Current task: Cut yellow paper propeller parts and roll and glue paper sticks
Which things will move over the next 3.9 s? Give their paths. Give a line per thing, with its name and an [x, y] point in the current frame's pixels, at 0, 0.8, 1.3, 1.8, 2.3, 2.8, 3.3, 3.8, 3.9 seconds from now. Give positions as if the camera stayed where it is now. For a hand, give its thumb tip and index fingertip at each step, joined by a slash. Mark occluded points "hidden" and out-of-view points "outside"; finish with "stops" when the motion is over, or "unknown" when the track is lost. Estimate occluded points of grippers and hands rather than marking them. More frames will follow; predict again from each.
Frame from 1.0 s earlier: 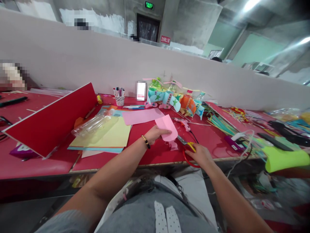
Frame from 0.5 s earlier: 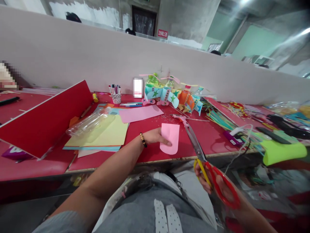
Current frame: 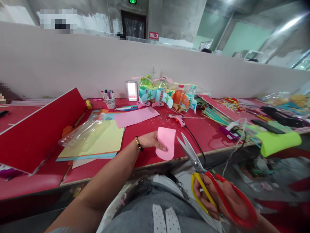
small rounded pink paper: [166, 143] [166, 149] [166, 153] [172, 139] [173, 141] [173, 141] [172, 141] [173, 143] [175, 145]
left hand: [166, 151]/[170, 144] [163, 160]/[170, 152] [160, 165]/[169, 156] [168, 146]/[170, 144] [168, 146]/[170, 145] [167, 146]/[169, 145] [167, 146]/[169, 145] [167, 148]/[167, 147] [168, 150]/[167, 149]
right hand: [227, 182]/[201, 189] [224, 175]/[200, 191] [223, 177]/[200, 196] [235, 177]/[208, 190] [230, 176]/[199, 187] [231, 176]/[202, 191] [227, 181]/[202, 195] [228, 177]/[199, 191] [228, 175]/[198, 189]

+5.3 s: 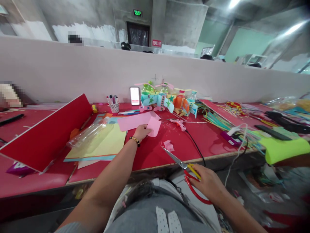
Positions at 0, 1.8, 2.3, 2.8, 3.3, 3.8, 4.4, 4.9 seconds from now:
red and yellow scissors: [187, 169] [184, 147] stops
small rounded pink paper: [154, 126] [150, 131] [151, 131] [138, 117] [140, 117] [145, 121] [161, 121] [159, 122]
long pink paper sheet: [136, 120] [136, 120] [136, 120] [136, 120] [142, 119] [147, 124] [161, 125] [164, 123]
pink glue gun: [179, 124] [179, 124] [179, 124] [179, 124] [179, 124] [186, 123] [188, 120] [189, 122]
left hand: [154, 130]/[152, 131] [97, 192]/[105, 183] [151, 131]/[144, 127] [136, 117]/[134, 116] [134, 122]/[133, 116] [139, 123]/[142, 117] [157, 123]/[158, 117] [153, 126]/[154, 119]
right hand: [191, 177]/[190, 171] [178, 160]/[181, 149] [165, 158]/[163, 150] [179, 166]/[176, 160] [188, 132]/[189, 131] [188, 128]/[191, 130] [190, 123]/[193, 125] [188, 136]/[191, 133]

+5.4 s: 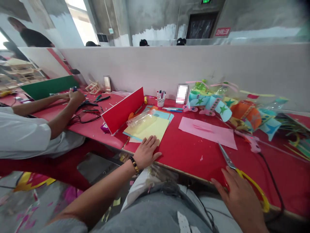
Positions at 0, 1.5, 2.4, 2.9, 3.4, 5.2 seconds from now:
large yellow paper sheet: [149, 127] [159, 143] [185, 161] stops
stack of blue and orange paper: [163, 116] [163, 116] [163, 116] [163, 116] [163, 116] [149, 123]
left hand: [160, 154]/[159, 141] [162, 169]/[166, 168] [168, 170]/[169, 155] [169, 166]/[171, 153] unknown
right hand: [214, 182]/[222, 170] [214, 182]/[222, 170] [200, 184]/[194, 168] [203, 187]/[196, 172] [205, 186]/[196, 172] [201, 183]/[196, 169]

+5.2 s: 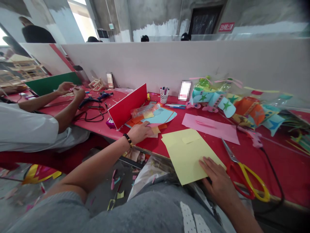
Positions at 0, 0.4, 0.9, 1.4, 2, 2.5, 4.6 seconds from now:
narrow yellow paper strip: [189, 138] [189, 138] [189, 138] [189, 138] [189, 138] [189, 138] [204, 122]
small yellow paper piece: [155, 131] [155, 131] [156, 131] [172, 145] [173, 142] [178, 141] [185, 135]
left hand: [149, 134]/[151, 131] [147, 128]/[147, 125] [149, 131]/[149, 131] [173, 151]/[174, 140] [173, 143]/[175, 141] [176, 145]/[175, 138] [188, 142]/[185, 139]
right hand: [205, 175]/[200, 162] [205, 175]/[200, 162] [205, 176]/[199, 162] [198, 177]/[196, 165] [200, 177]/[196, 165] [201, 178]/[196, 165] [214, 117]/[217, 118]

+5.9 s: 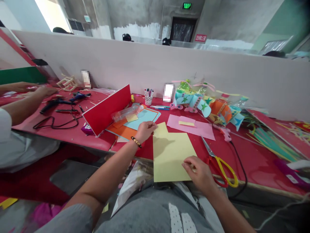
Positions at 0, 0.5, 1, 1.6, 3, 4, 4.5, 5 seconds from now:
large yellow paper sheet: [173, 156] [173, 156] [173, 156] [173, 156] [176, 156] [175, 143] stops
small yellow paper piece: [161, 129] [135, 127] [134, 123] [170, 134] [207, 131] stops
small yellow paper piece: [132, 117] [132, 117] [134, 116] [169, 130] hidden hidden hidden hidden
left hand: [156, 126]/[155, 129] [133, 123]/[132, 125] [131, 119]/[131, 121] [165, 133]/[165, 124] [156, 183]/[164, 163] [162, 158]/[162, 154] [162, 148]/[158, 150] [162, 147]/[157, 147]
right hand: [185, 163]/[185, 165] [186, 167]/[185, 167] [186, 167]/[185, 167] [181, 143]/[179, 139] [212, 157]/[212, 149] [190, 161]/[188, 163] [190, 155]/[191, 158] [189, 155]/[191, 156]

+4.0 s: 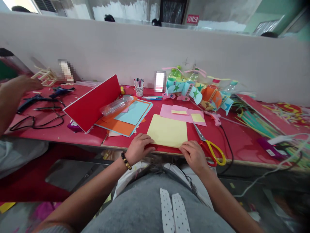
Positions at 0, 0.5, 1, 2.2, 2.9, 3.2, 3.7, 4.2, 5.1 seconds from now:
left hand: [155, 147]/[155, 143] [155, 138]/[151, 140] [155, 137]/[150, 138] [169, 153]/[172, 143] [169, 153]/[172, 144] [169, 153]/[172, 144] [168, 153]/[171, 144] [154, 151]/[156, 141] [157, 153]/[160, 143]
right hand: [182, 147]/[180, 149] [182, 142]/[183, 144] [182, 141]/[184, 143] [182, 142]/[181, 138] [186, 143]/[182, 141] [180, 151]/[178, 143] [178, 155]/[180, 145] [178, 156]/[181, 145] [177, 156]/[183, 143]

